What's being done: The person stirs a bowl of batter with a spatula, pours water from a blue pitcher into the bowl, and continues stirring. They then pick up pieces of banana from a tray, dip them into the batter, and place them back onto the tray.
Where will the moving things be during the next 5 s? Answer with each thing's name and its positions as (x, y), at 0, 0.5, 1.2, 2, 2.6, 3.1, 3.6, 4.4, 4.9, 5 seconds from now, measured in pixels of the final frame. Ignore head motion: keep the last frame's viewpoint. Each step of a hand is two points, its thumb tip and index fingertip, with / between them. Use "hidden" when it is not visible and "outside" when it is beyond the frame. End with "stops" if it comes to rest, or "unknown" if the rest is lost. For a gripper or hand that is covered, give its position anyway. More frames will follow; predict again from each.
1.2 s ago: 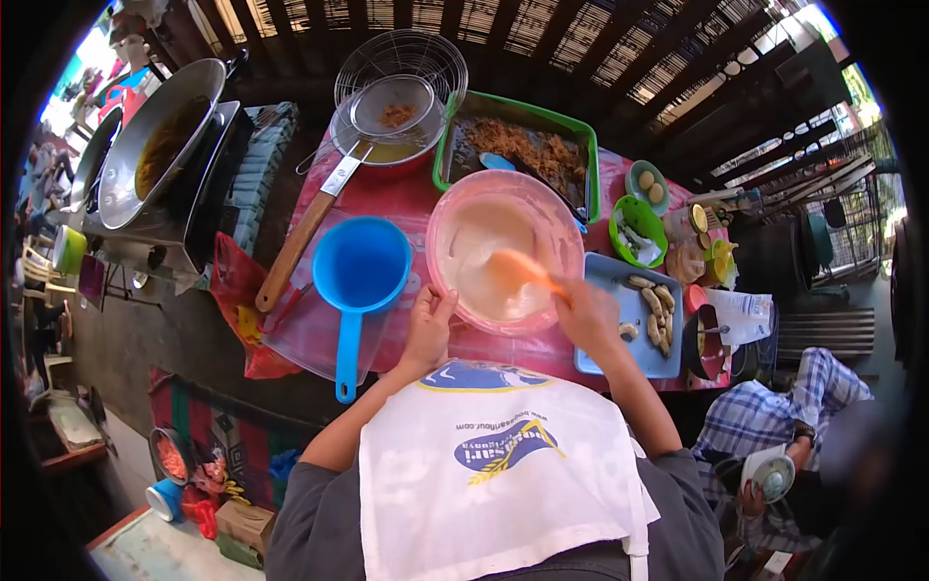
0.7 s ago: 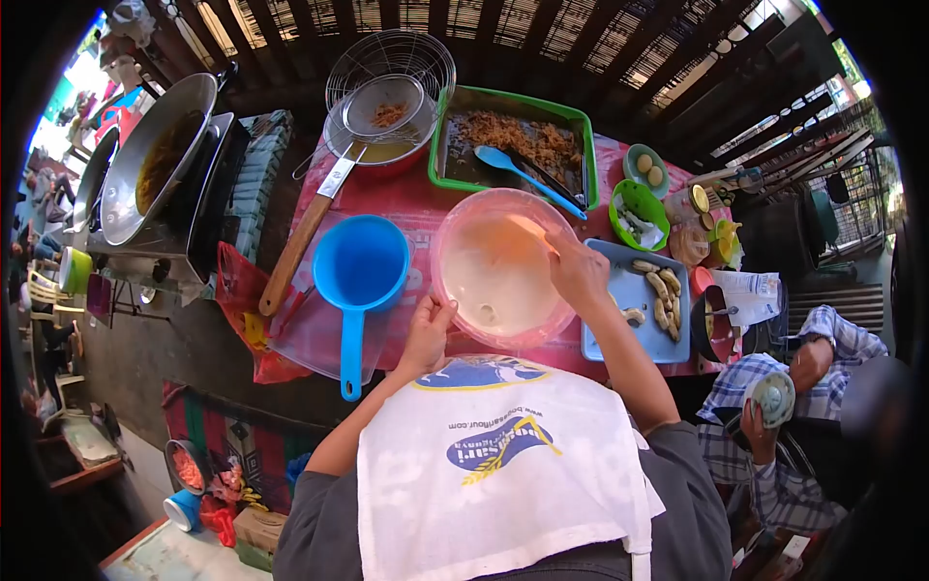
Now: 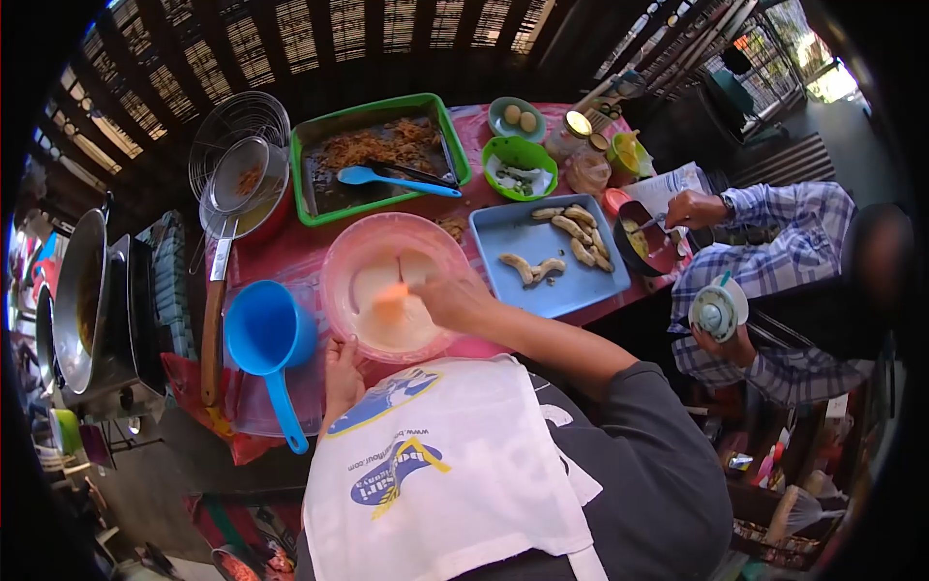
orange plastic spoon: (395, 298) (427, 317) (393, 300) stops
pink batter bowl: (396, 288) (397, 286) (386, 284) (377, 279) stops
peeled banana piece: (582, 253) (582, 253) (582, 253) (582, 253) (570, 252) (564, 268) stops
peeled banana piece: (569, 227) (569, 227) (569, 227) (569, 227) (569, 227) (561, 220) (556, 227) (547, 237) stops
peeled banana piece: hidden hidden hidden hidden hidden (559, 231) (555, 238) (548, 249) stops
left hand: (350, 337)/(348, 334) (353, 334)/(351, 333) (341, 337)/(340, 334) (388, 322)/(366, 317) (519, 293)/(517, 286) (508, 288)/(506, 282) (511, 287)/(508, 281) (511, 296)/(511, 293) (494, 290)/(490, 293) (473, 290)/(470, 295)
right hand: (432, 298)/(419, 294) (457, 319)/(449, 311) (439, 268)/(446, 270) (579, 284)/(578, 287) (582, 258)/(583, 236) (568, 227)/(565, 216) (553, 226)/(550, 212) (576, 256)/(573, 241) (558, 264)/(549, 256) (556, 264)/(545, 255)

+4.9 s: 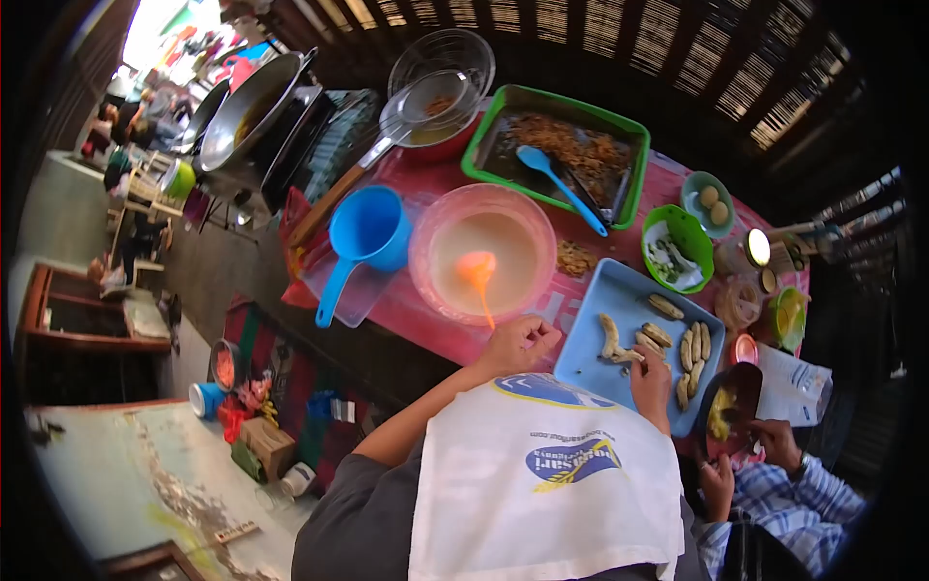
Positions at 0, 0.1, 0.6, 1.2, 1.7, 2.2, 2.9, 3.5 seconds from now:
left hand: (552, 336)/(548, 337) (531, 321)/(528, 323) (444, 269)/(448, 264) (576, 352)/(575, 344) (554, 345)/(559, 331) (551, 348)/(556, 334) (540, 349)/(547, 336) (534, 345)/(529, 344)
right hand: (638, 364)/(637, 350) (636, 362)/(635, 346) (642, 362)/(649, 341) (665, 417)/(692, 411) (670, 440)/(686, 435) (662, 442)/(687, 440) (663, 432)/(681, 424) (705, 464)/(697, 445)

